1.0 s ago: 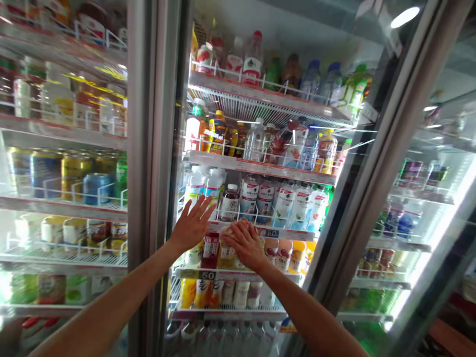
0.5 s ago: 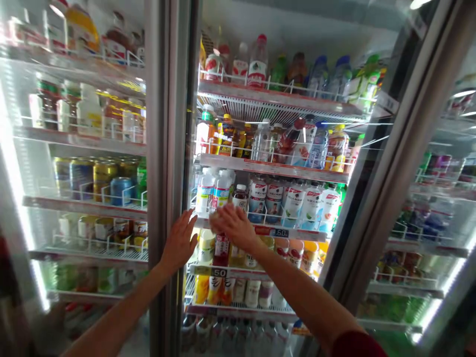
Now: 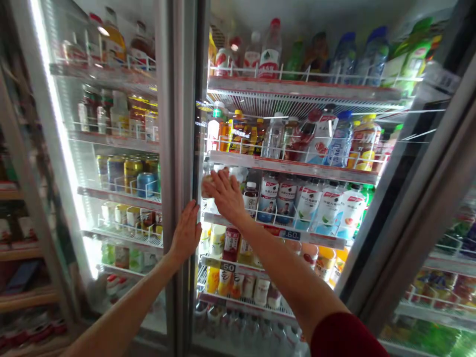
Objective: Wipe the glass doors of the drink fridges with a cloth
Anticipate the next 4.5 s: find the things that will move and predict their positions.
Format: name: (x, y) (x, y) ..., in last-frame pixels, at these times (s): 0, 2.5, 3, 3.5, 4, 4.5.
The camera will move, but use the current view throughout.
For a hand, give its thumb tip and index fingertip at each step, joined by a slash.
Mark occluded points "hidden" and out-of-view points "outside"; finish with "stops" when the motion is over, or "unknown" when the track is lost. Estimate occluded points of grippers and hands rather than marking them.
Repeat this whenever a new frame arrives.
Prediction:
crumpled beige cloth: (212, 184) (381, 220) outside hidden hidden hidden
glass fridge door with silver and black frame: (446, 273) outside outside hidden hidden hidden
left hand: (199, 223)/(199, 205) (382, 204)/(372, 195) unknown
right hand: (215, 201)/(204, 190) (429, 238)/(440, 232) outside unknown

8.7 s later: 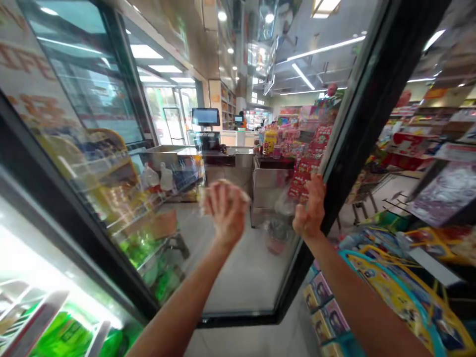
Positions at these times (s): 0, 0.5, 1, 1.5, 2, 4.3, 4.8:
crumpled beige cloth: (223, 198) (225, 181) (217, 189) (225, 205) (195, 213) hidden (248, 243)
glass fridge door with silver and black frame: (212, 134) (223, 139) (212, 138) (216, 137) (211, 143) (216, 193) (216, 193)
left hand: (240, 210)/(237, 194) (247, 199)/(248, 181) (249, 212)/(257, 195) (224, 212)/(223, 196) (212, 224)/(211, 208) unknown
right hand: (300, 206)/(308, 183) (303, 205)/(312, 177) (292, 202)/(297, 180) stops

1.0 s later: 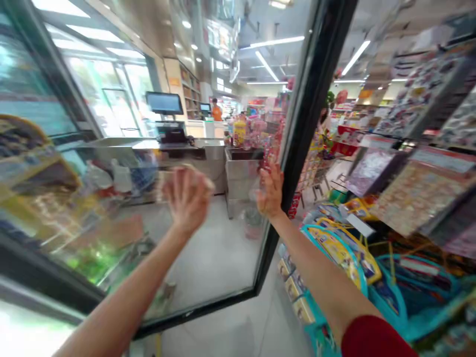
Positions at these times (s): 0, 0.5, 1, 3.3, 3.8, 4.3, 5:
crumpled beige cloth: (184, 184) (195, 200) (162, 213) hidden (224, 233) (244, 241) (187, 272)
glass fridge door with silver and black frame: (175, 129) (179, 128) (174, 135) (186, 188) (186, 188) (186, 188) (205, 184)
left hand: (220, 204)/(226, 187) (195, 208)/(191, 192) (184, 221)/(180, 205) unknown

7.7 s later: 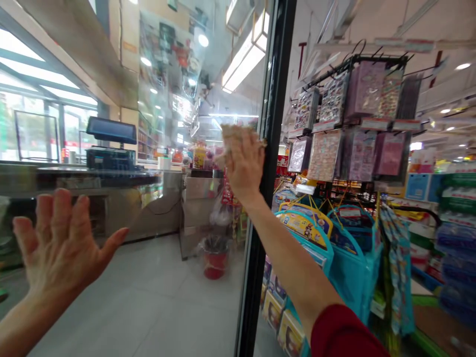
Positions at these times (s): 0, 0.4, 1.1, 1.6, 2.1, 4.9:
crumpled beige cloth: (239, 142) (198, 186) (101, 288) (130, 188) (158, 270) (39, 237)
left hand: (125, 231)/(78, 194) (131, 225)/(85, 194) (47, 286)/(24, 260) (27, 295)/(13, 264) (182, 311)/(177, 287) (82, 249)/(52, 225)
right hand: (220, 157)/(220, 140) (197, 211)/(183, 197) (106, 290)/(77, 282) (118, 231)/(98, 210) (173, 289)/(161, 280) (200, 228)/(197, 211)

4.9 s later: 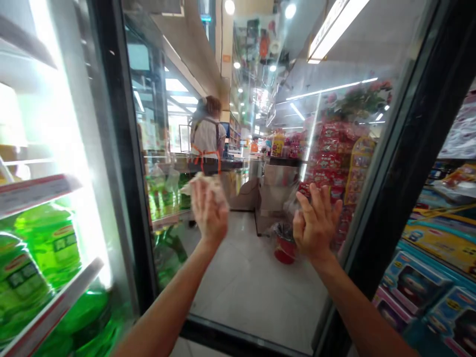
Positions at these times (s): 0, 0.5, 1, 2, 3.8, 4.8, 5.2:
crumpled beige cloth: (206, 191) (220, 186) (300, 231) (245, 216) (177, 227) (293, 191) (295, 191)
glass fridge door with silver and black frame: (253, 119) (253, 119) (254, 120) (249, 122) (250, 115) (250, 115) (253, 105)
left hand: (221, 205)/(211, 185) (237, 202)/(229, 182) (290, 247)/(306, 231) (263, 238)/(266, 220) (200, 232)/(185, 218) (279, 214)/(295, 196) (284, 208)/(298, 190)
right hand: (298, 211)/(297, 193) (312, 215)/(319, 194) (339, 225)/(348, 201) (340, 231)/(348, 206) (295, 234)/(291, 217) (325, 204)/(328, 181) (352, 204)/(360, 179)

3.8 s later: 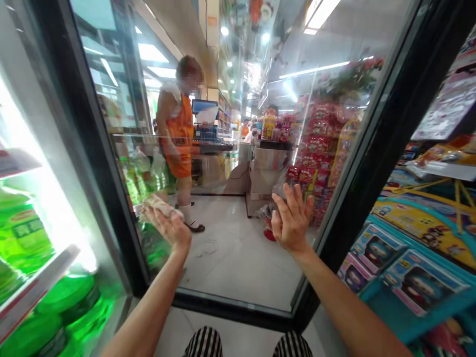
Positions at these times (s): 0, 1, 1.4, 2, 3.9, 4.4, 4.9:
crumpled beige cloth: (158, 210) (276, 171) (278, 170) (226, 131) hidden hidden hidden
glass fridge door with silver and black frame: (231, 99) (231, 99) (233, 72) (232, 91) outside hidden hidden
left hand: (184, 215)/(167, 201) (262, 194)/(277, 175) (267, 187)/(281, 169) (235, 161)/(238, 138) unknown
right hand: (276, 213)/(273, 196) (305, 182)/(309, 159) (330, 181)/(339, 155) (349, 185)/(345, 179) outside/(417, 309) unknown

